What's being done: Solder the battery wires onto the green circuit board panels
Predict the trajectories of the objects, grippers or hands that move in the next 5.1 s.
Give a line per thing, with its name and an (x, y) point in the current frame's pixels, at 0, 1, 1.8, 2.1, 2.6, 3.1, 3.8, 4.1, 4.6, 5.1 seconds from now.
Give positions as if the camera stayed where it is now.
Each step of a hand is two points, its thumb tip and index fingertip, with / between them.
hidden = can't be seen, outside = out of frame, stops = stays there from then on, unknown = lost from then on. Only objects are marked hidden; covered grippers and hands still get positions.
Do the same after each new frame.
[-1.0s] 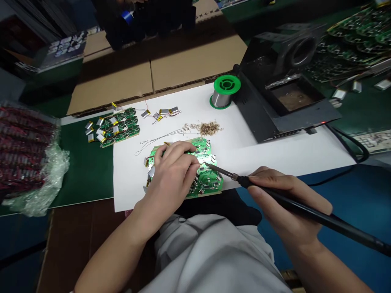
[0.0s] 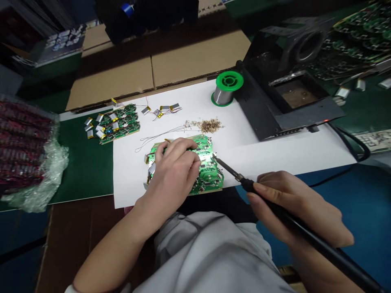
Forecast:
black soldering iron: (292, 222) (290, 209) (289, 194) (253, 186) (260, 178) (255, 175) (273, 168) (271, 181) (276, 189) (271, 210)
small silver battery with wires: (158, 113) (158, 113) (158, 113) (158, 113) (154, 113) (151, 112) (189, 141) (182, 152) (184, 166) (186, 180)
left hand: (193, 159)/(197, 169) (192, 159)/(199, 167) (191, 159)/(199, 168) (193, 159)/(200, 167) (160, 122)/(166, 125) (153, 118)/(153, 114) (188, 139)/(190, 147) (192, 149)/(194, 150) (217, 161)/(226, 159) (211, 189)/(216, 200)
right hand: (247, 189)/(243, 187) (240, 185)/(242, 182) (247, 170)/(249, 158) (215, 179)/(229, 174) (227, 172)/(240, 164) (227, 169)/(235, 162) (221, 163)/(240, 147) (223, 163)/(231, 156) (219, 173)/(233, 165) (220, 188)/(229, 189)

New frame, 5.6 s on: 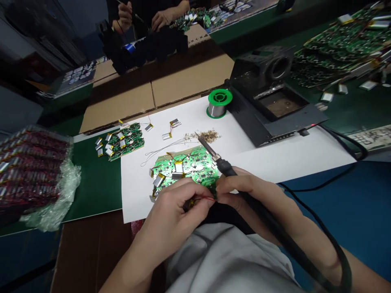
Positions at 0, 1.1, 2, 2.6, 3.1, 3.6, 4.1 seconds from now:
black soldering iron: (258, 208) (257, 160) (300, 237) (296, 246) (287, 256) (280, 234) (251, 211)
left hand: (208, 197)/(213, 206) (196, 180)/(202, 188) (201, 185)/(205, 193) (200, 184)/(205, 192) (200, 183)/(206, 192) (200, 184)/(205, 192) (202, 186)/(209, 188)
right hand: (224, 191)/(218, 194) (225, 150)/(219, 146) (265, 214)/(257, 211) (258, 221)/(247, 213) (247, 223)/(242, 225) (237, 212)/(233, 209) (218, 192)/(218, 196)

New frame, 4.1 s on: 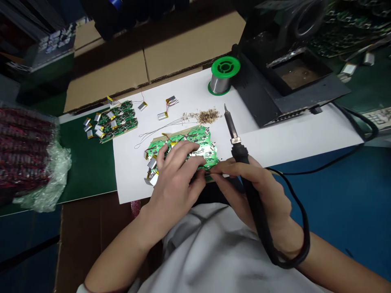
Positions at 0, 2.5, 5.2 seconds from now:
black soldering iron: (250, 191) (282, 194) (261, 167)
left hand: (199, 167)/(206, 169) (196, 165)/(202, 175) (117, 134)/(112, 132)
right hand: (216, 173)/(216, 176) (245, 179)/(246, 174) (236, 154)/(235, 149)

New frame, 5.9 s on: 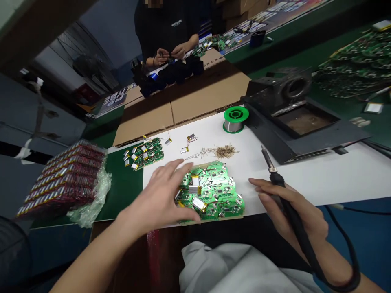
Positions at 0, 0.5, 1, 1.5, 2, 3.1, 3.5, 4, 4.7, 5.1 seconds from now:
black soldering iron: (292, 216) (289, 212) (284, 205) (283, 209) (283, 210) (256, 167) (212, 172) (209, 189) (210, 202) (226, 191)
green circuit board panel with batteries: (206, 192) (202, 184) (141, 155) stops
small silver battery with wires: (194, 190) (186, 180) hidden hidden hidden hidden hidden hidden hidden hidden
small silver battery with wires: (199, 204) (192, 194) hidden hidden hidden hidden hidden hidden hidden hidden
small silver battery with wires: (168, 141) (168, 141) (168, 141) (171, 143) (174, 144) (166, 145) (163, 168) (162, 181) (163, 198) (159, 189)
left hand: (193, 210)/(188, 164) (191, 214)/(190, 162) (140, 168)/(142, 146) (174, 142)/(172, 143) (178, 148)/(177, 149) (166, 140)/(167, 144) (175, 165)/(173, 168) (173, 178)/(176, 179) (180, 191)/(184, 196) (171, 183)/(174, 188)
right hand: (260, 195)/(259, 190) (258, 194)/(257, 188) (258, 195)/(254, 186) (257, 194)/(252, 187) (258, 194)/(254, 188) (225, 157)/(225, 152) (187, 163)/(185, 161) (185, 176)/(181, 176) (185, 189)/(182, 189) (202, 178)/(194, 166)

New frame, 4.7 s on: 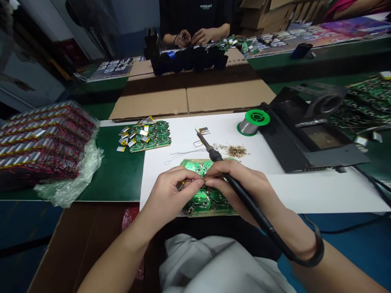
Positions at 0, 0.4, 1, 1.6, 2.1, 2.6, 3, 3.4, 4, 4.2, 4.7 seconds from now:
black soldering iron: (244, 196) (262, 186) (288, 172) (290, 173) (264, 197) (260, 198) (258, 199) (245, 213) (258, 205) (261, 202) (264, 197)
small silver battery with wires: (182, 185) (173, 173) (172, 169) (170, 170) (180, 171) hidden hidden hidden hidden hidden hidden
left hand: (201, 180)/(204, 186) (186, 171)/(189, 176) (180, 166)/(181, 170) (181, 167)/(182, 172) (187, 169)/(189, 174) (184, 170)/(189, 174) (184, 170)/(190, 175) (183, 170)/(189, 175) (183, 170)/(189, 175) (183, 170)/(188, 176) (186, 165)/(191, 170)
right hand: (209, 179)/(209, 178) (229, 170)/(224, 156) (254, 158)/(250, 155) (259, 158)/(259, 151) (233, 186)/(232, 179) (227, 187)/(224, 178) (224, 188)/(220, 178) (220, 198)/(213, 187) (228, 192)/(224, 179) (231, 191)/(228, 178) (234, 184)/(235, 175)

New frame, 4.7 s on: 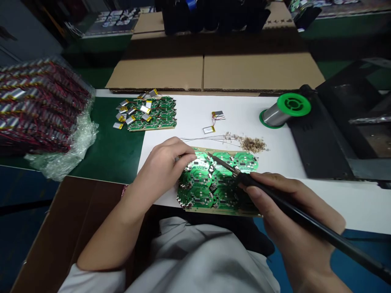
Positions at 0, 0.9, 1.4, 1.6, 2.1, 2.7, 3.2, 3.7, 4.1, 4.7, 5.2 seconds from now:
black soldering iron: (288, 209) (283, 207) (276, 220) (277, 221) (273, 217) (310, 224) (343, 219) (287, 222) (270, 236) (287, 228) (329, 189)
small silver battery with wires: (209, 129) (209, 129) (209, 129) (209, 129) (209, 129) (207, 119) (192, 144) (187, 178) (182, 175) (176, 171) (172, 168)
left hand: (191, 154)/(196, 160) (188, 157)/(192, 164) (186, 157)/(190, 165) (186, 158)/(190, 164) (185, 156)/(189, 163) (212, 124)/(210, 125) (205, 146)/(205, 151) (207, 177)/(213, 178) (207, 187)/(210, 198) (209, 189)/(209, 204) (183, 162)/(187, 170)
right hand: (248, 185)/(253, 175) (235, 184)/(237, 173) (228, 190)/(227, 178) (230, 194)/(230, 181) (243, 192)/(237, 182) (266, 189)/(267, 183) (272, 170)/(279, 163) (228, 175)/(232, 174) (227, 197)/(213, 195) (236, 194)/(233, 198) (279, 159)/(276, 152)

